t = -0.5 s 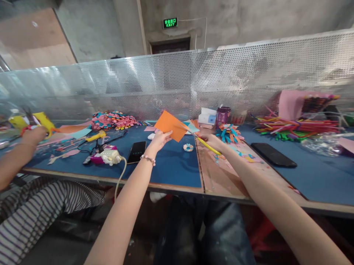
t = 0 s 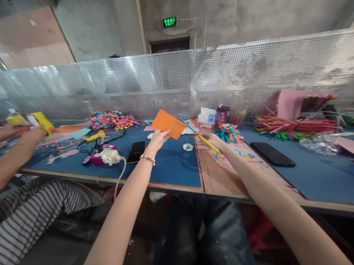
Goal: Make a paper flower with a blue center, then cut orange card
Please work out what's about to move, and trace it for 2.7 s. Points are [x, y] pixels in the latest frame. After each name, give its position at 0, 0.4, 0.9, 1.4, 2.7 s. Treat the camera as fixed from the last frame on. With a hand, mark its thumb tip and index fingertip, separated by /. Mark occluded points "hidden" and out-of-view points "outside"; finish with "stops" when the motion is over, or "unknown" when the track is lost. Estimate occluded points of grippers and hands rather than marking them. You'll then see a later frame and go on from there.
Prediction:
orange card: [169, 124] [180, 130] [179, 128] [181, 131] [185, 135]
scissors with yellow and red handles: [201, 138] [204, 133] [205, 132] [206, 132] [209, 132]
left hand: [171, 130]/[170, 125] [181, 136]/[181, 131] [180, 134]/[180, 130] [182, 136]/[182, 132] [176, 130]/[178, 128]

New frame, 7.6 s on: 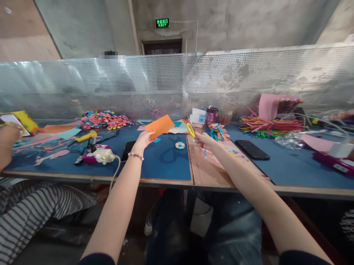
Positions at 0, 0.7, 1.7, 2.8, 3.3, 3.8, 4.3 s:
orange card: [160, 126] [160, 121] [160, 117] [164, 120] [166, 122] stops
left hand: [154, 129]/[155, 129] [157, 126]/[155, 124] [156, 122]/[154, 120] [161, 125]/[160, 123] [165, 128]/[162, 124] stops
right hand: [191, 130]/[196, 137] [197, 121]/[194, 134] [186, 132]/[186, 134] [185, 134]/[185, 133] [186, 136]/[187, 136] stops

